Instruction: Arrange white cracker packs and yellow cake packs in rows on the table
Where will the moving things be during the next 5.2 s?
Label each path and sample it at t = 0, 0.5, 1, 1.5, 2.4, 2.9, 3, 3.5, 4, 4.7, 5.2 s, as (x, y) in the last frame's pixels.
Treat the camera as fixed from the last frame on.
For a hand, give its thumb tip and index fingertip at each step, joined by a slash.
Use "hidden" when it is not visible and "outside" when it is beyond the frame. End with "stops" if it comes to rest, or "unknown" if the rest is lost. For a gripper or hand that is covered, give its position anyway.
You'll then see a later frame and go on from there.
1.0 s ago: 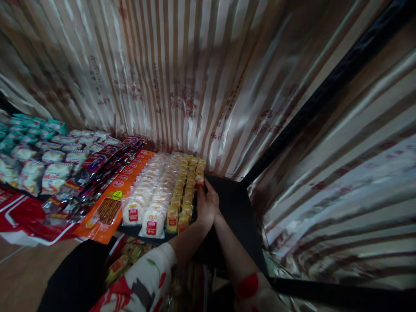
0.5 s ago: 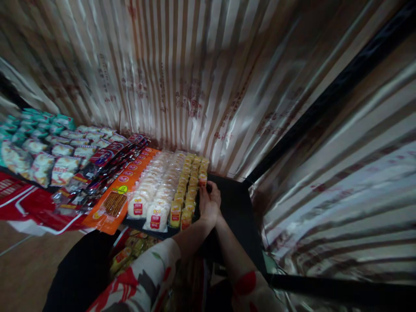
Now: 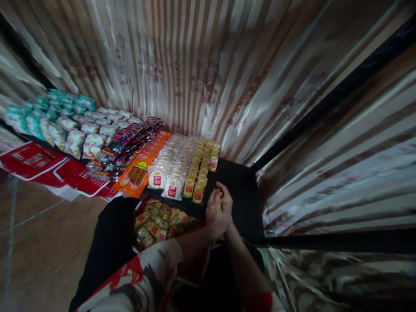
yellow cake pack: hidden hidden hidden (178, 231) (220, 201) (217, 173) (214, 170) (213, 169) stops
left hand: (223, 203)/(222, 193) (176, 235)/(182, 228) (160, 244)/(163, 234) (170, 238)/(171, 227) (219, 203)/(226, 192) (222, 186)/(217, 178) (221, 184)/(216, 176) (221, 178)/(218, 172) (221, 184)/(216, 177) (171, 232)/(177, 224) (152, 231)/(154, 225)

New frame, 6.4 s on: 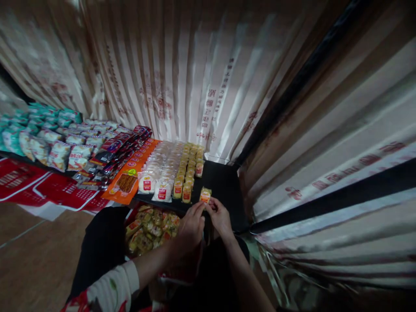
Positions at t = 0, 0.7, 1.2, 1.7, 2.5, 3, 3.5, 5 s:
yellow cake pack: (205, 196) (199, 176) stops
yellow cake pack: hidden hidden hidden hidden hidden hidden (156, 230) (198, 177)
left hand: (202, 218)/(206, 205) (205, 189)/(202, 181) (204, 187)/(201, 180) (203, 185)/(202, 178) (165, 223)/(172, 217) (137, 231)/(137, 230) (153, 232)/(154, 224) (205, 190)/(203, 183)
right hand: (206, 204)/(206, 200) (202, 178)/(202, 178) (202, 177)/(203, 175) (201, 177)/(201, 173) (175, 219)/(170, 214) (136, 243)/(134, 233) (157, 235)/(158, 233) (202, 183)/(202, 177)

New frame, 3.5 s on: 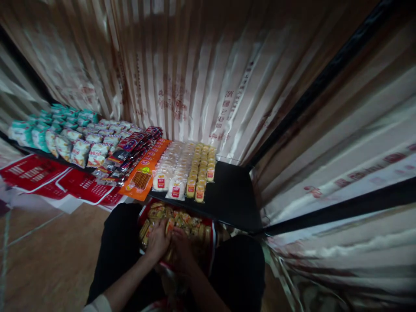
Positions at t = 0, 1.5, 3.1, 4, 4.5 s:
yellow cake pack: (170, 227) (211, 177) stops
left hand: (167, 229)/(168, 221) (219, 191)/(215, 183) (187, 241)/(192, 238) (176, 234)/(175, 229) (181, 233)/(182, 227)
right hand: (171, 232)/(171, 230) (214, 183)/(214, 177) (198, 233)/(192, 224) (182, 231)/(178, 231) (186, 223)/(185, 225)

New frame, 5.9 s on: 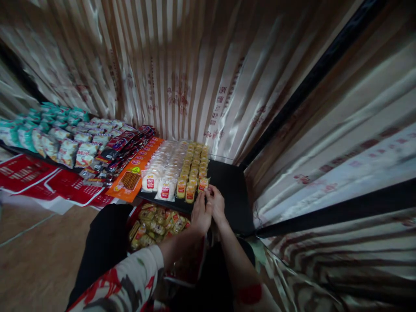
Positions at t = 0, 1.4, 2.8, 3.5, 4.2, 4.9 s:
left hand: (208, 203)/(205, 192) (205, 198)/(203, 188) (154, 207)/(151, 204) (160, 216)/(158, 214) (164, 255)/(168, 241) (163, 224)/(167, 227)
right hand: (206, 189)/(206, 187) (203, 187)/(205, 181) (180, 220)/(181, 217) (172, 227)/(172, 224) (181, 237)/(179, 240) (171, 242)/(171, 230)

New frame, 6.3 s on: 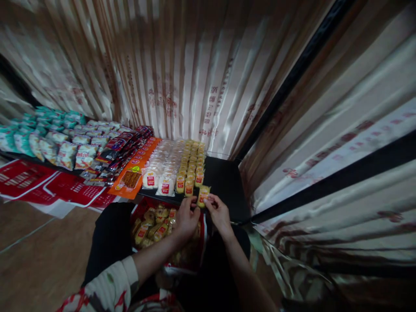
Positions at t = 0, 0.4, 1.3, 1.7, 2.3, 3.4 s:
yellow cake pack: (203, 196) (202, 184) stops
left hand: (197, 208)/(197, 198) (205, 201)/(207, 194) (201, 198)/(203, 191) (198, 203)/(202, 198) (167, 225)/(170, 221) (174, 222)/(177, 216)
right hand: (205, 200)/(205, 196) (204, 187)/(204, 186) (202, 187)/(202, 185) (201, 189)/(203, 184) (178, 224)/(174, 221) unknown

